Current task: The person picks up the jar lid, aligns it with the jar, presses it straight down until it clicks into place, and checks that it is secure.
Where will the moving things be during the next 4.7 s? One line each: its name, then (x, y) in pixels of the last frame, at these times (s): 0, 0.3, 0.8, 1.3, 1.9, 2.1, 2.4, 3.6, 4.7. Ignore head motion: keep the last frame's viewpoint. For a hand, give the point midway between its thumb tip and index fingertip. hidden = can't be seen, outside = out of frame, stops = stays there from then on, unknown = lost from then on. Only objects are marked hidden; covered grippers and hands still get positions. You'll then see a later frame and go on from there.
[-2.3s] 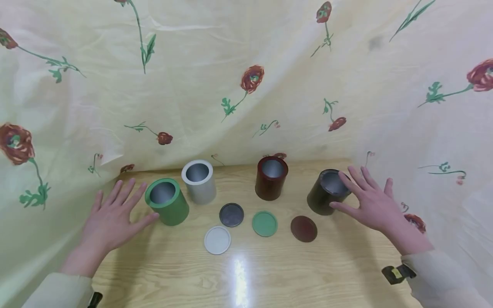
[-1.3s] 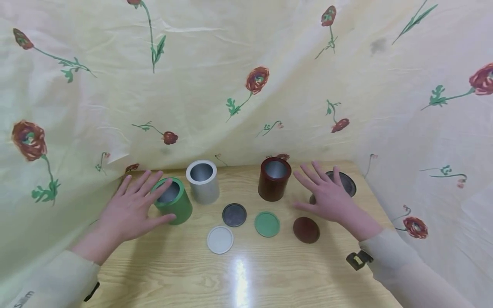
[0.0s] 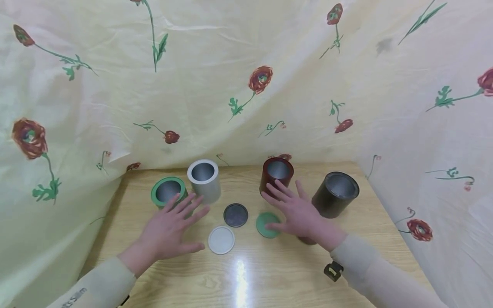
white round jar lid: (221, 240) (221, 240) (221, 240) (221, 240) (221, 240) (221, 240) (221, 240) (223, 241) (228, 233)
right hand: (272, 211) (267, 216) (255, 224) (249, 232) unknown

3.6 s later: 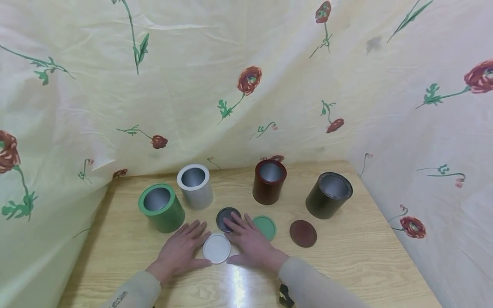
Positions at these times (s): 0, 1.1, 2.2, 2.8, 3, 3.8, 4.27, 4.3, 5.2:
white round jar lid: (216, 248) (221, 240) (215, 210) (208, 194) (205, 190) (197, 178) (195, 174) (195, 174) (192, 177)
left hand: (218, 248) (221, 239) (217, 210) (208, 196) (205, 191) (197, 181) stops
right hand: (233, 248) (237, 238) (234, 209) (226, 193) (223, 189) (216, 178) (213, 174) (213, 174) (210, 177)

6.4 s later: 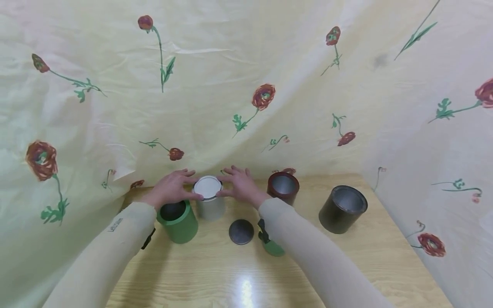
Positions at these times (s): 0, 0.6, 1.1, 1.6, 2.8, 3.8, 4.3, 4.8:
left hand: (210, 188) (209, 189) (208, 190) (208, 189) (211, 187) (211, 187) (216, 191) (225, 210)
right hand: (224, 187) (223, 187) (224, 187) (223, 188) (221, 186) (224, 186) (236, 195) (244, 216)

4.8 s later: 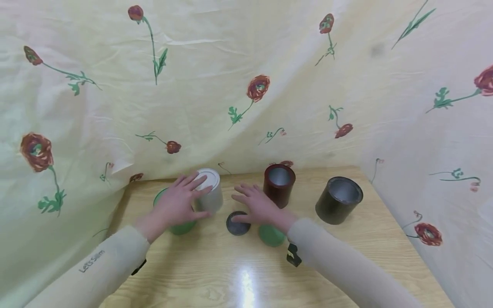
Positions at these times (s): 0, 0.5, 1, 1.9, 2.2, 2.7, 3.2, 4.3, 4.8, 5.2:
left hand: (220, 202) (228, 222) (234, 232) stops
right hand: (241, 208) (248, 219) (253, 221) (254, 221) (254, 223) (253, 226) stops

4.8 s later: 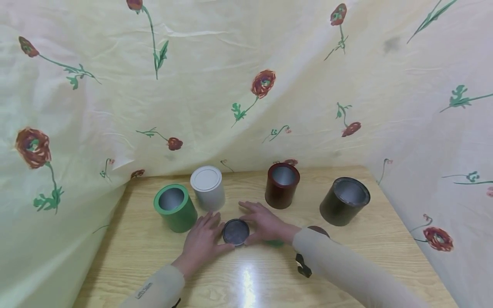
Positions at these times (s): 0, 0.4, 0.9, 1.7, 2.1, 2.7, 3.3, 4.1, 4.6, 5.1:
black round jar lid: (236, 232) (237, 229) (240, 224) (251, 202) (262, 191) (283, 180) (300, 178) (321, 181) (334, 183) (342, 186)
left hand: (237, 235) (237, 233) (240, 226) (250, 204) (261, 193) (282, 181) (300, 177) (321, 180) (334, 182) (344, 184)
right hand: (251, 232) (252, 229) (256, 223) (268, 202) (279, 191) (300, 181) (318, 179) (340, 183) (353, 185) (363, 190)

